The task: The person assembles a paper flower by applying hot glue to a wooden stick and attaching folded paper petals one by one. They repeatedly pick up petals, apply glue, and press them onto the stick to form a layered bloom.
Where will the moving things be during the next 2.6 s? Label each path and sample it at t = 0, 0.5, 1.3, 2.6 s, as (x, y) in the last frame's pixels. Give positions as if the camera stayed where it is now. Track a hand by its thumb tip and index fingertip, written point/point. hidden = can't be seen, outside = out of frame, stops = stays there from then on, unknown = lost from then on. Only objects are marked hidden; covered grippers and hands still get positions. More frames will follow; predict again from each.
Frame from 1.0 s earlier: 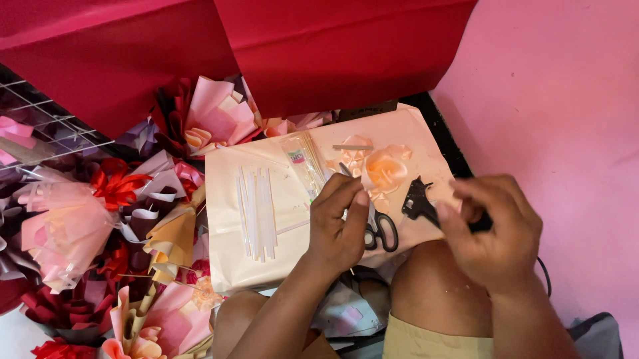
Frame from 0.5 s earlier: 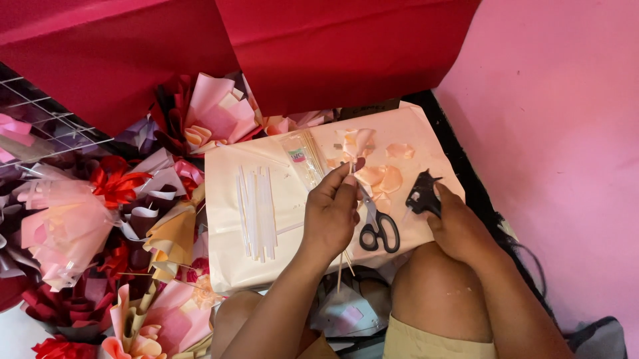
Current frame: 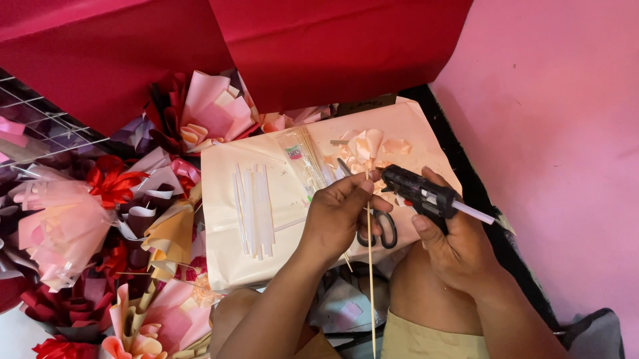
peach flower on a wooden stick: (366, 153) (371, 153) (359, 145) (387, 165)
black hot glue gun: (423, 193) (417, 189) (430, 185) (404, 204)
left hand: (368, 182)/(380, 174) (369, 185)/(382, 176) (354, 177)/(367, 165) (366, 196)/(378, 197)
right hand: (421, 220)/(421, 175) (412, 214)/(425, 168) (432, 208)/(446, 173) (397, 179)/(390, 177)

